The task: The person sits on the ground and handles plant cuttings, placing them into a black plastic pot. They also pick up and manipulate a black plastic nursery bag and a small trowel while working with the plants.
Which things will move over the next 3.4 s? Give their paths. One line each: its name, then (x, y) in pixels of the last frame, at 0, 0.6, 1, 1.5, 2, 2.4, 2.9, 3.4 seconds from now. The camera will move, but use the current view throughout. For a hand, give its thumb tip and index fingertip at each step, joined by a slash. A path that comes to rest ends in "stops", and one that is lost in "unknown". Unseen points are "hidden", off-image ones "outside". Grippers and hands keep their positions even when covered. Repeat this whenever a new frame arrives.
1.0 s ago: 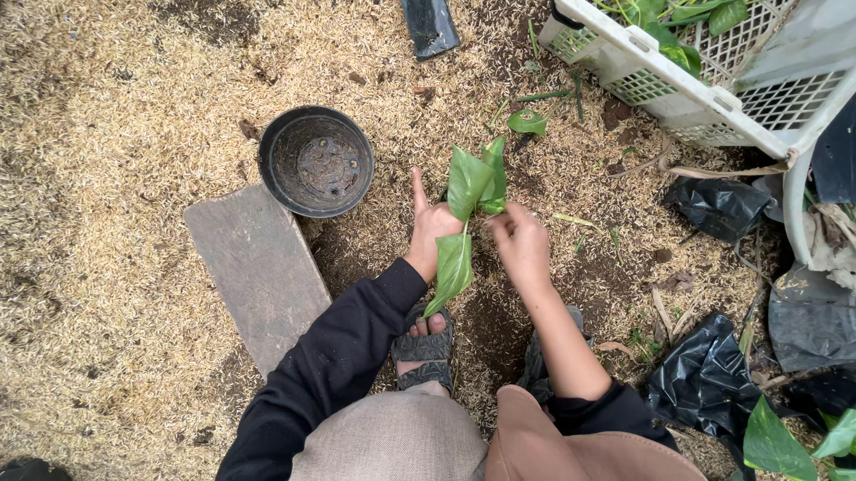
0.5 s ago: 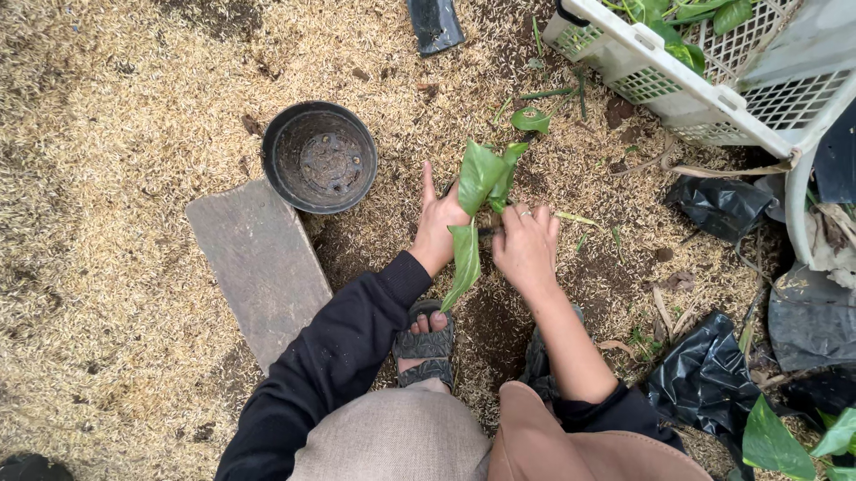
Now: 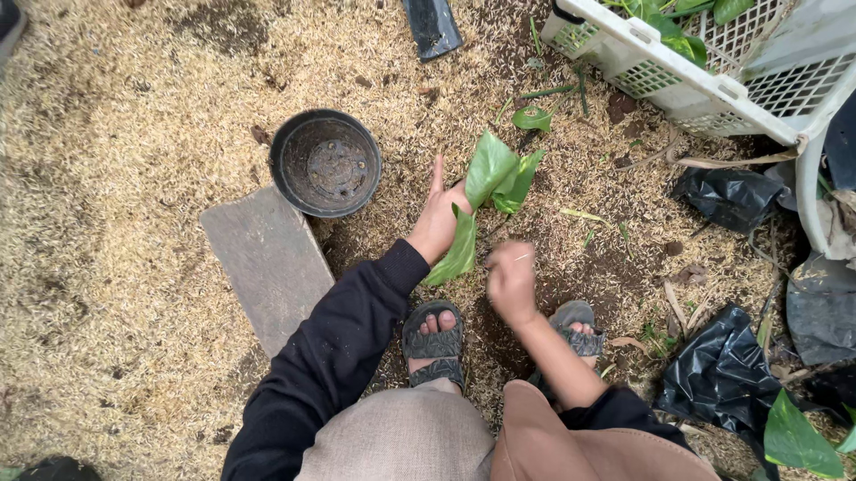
bunch of green leafy plant cuttings: (484, 195) (482, 196) (486, 200) (488, 199) (481, 209) stops
left hand: (462, 203)/(483, 194) (471, 199)/(482, 195) (474, 201)/(492, 185) (478, 200)/(497, 185) (477, 205)/(484, 199) (480, 208)/(485, 196) (474, 205)/(477, 194) (469, 201)/(485, 189)
right hand: (498, 261)/(492, 255) (444, 290)/(427, 276) (467, 283)/(457, 272) (515, 164)/(505, 164) (486, 159)/(478, 162) (471, 170)/(457, 163) (476, 179)/(455, 165) (491, 184)/(484, 153)

